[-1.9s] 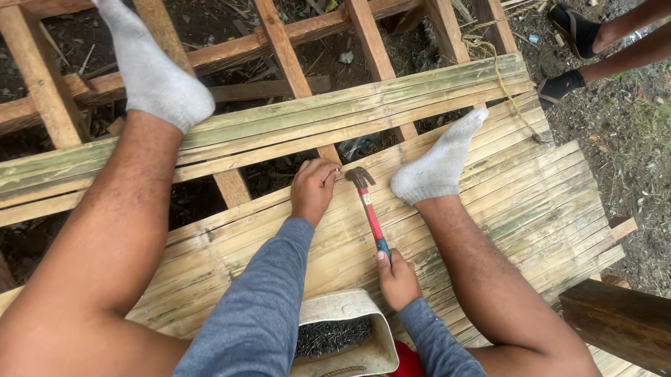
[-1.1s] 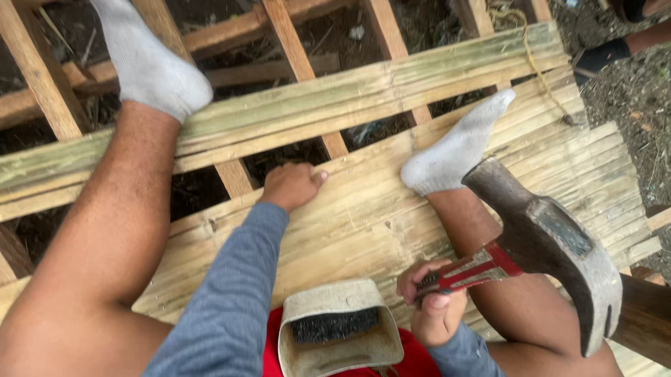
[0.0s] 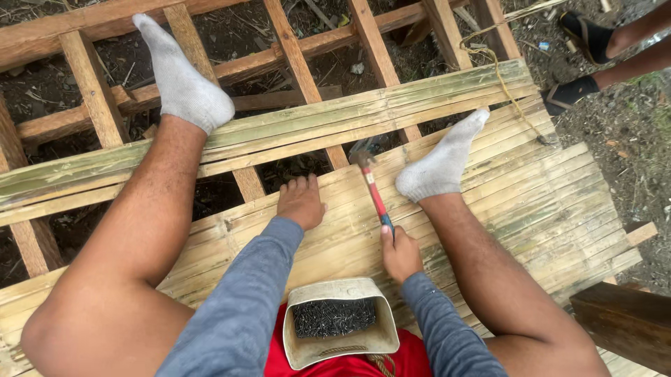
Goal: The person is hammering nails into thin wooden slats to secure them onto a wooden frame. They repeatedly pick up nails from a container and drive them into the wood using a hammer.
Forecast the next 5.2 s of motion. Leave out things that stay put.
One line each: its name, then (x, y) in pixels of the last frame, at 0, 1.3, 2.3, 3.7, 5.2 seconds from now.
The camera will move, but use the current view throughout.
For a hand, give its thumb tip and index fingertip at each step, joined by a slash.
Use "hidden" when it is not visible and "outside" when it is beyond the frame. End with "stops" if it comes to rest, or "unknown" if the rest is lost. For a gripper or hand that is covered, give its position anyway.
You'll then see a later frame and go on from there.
claw hammer with red and blue handle: (375, 195) (327, 221) (326, 204) (446, 282) (291, 215)
left hand: (329, 199)/(315, 177) (335, 306)/(334, 306) (279, 192)/(276, 177) (266, 206)/(255, 176) (312, 303)/(314, 304)
right hand: (386, 232)/(391, 239) (349, 245)/(358, 250) (341, 234)/(347, 248) (363, 268)/(354, 259) (318, 239)/(329, 245)

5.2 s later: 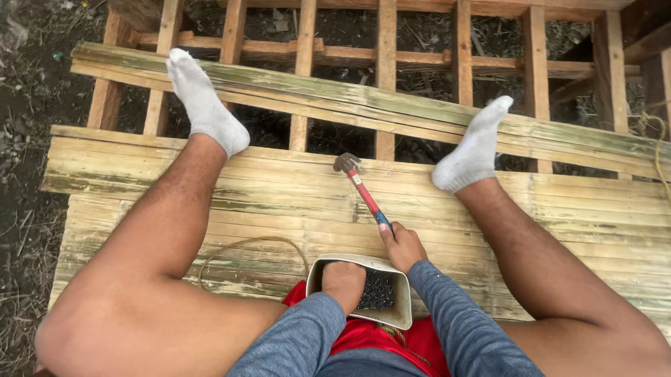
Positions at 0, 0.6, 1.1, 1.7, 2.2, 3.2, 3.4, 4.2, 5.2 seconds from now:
claw hammer with red and blue handle: (364, 193) (316, 198) (295, 203) (330, 172) (312, 159) (333, 156) (401, 131) (341, 151) (244, 149)
left hand: (353, 280)/(354, 282) (352, 277)/(352, 272) (361, 284)/(362, 286) (279, 156)/(277, 149) (282, 146)/(283, 144) (102, 63)/(130, 80) (102, 49)/(131, 63) (354, 265)/(354, 260) (201, 149)/(198, 144)
right hand: (381, 224)/(388, 234) (348, 212)/(362, 206) (331, 205)/(346, 198) (348, 195)/(356, 206) (336, 184)/(344, 200) (350, 179)/(355, 195) (380, 172)/(370, 172) (365, 182)/(375, 188) (272, 178)/(286, 190)

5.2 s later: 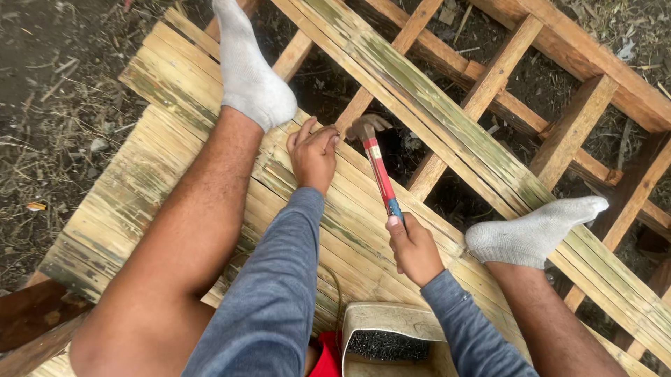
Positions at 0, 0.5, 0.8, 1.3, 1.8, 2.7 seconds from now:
claw hammer with red and blue handle: (381, 173) (475, 158) (380, 164) (400, 161) (405, 152) (392, 201)
left hand: (333, 138)/(334, 132) (331, 139)/(330, 120) (318, 150)/(312, 116) (245, 46)/(252, 44) (216, 7)/(238, 21) (201, 48)/(224, 49)
right hand: (392, 220)/(391, 236) (418, 220)/(402, 218) (388, 207)/(380, 221) (399, 210)/(386, 223) (399, 217)/(387, 224) (401, 242)/(396, 257)

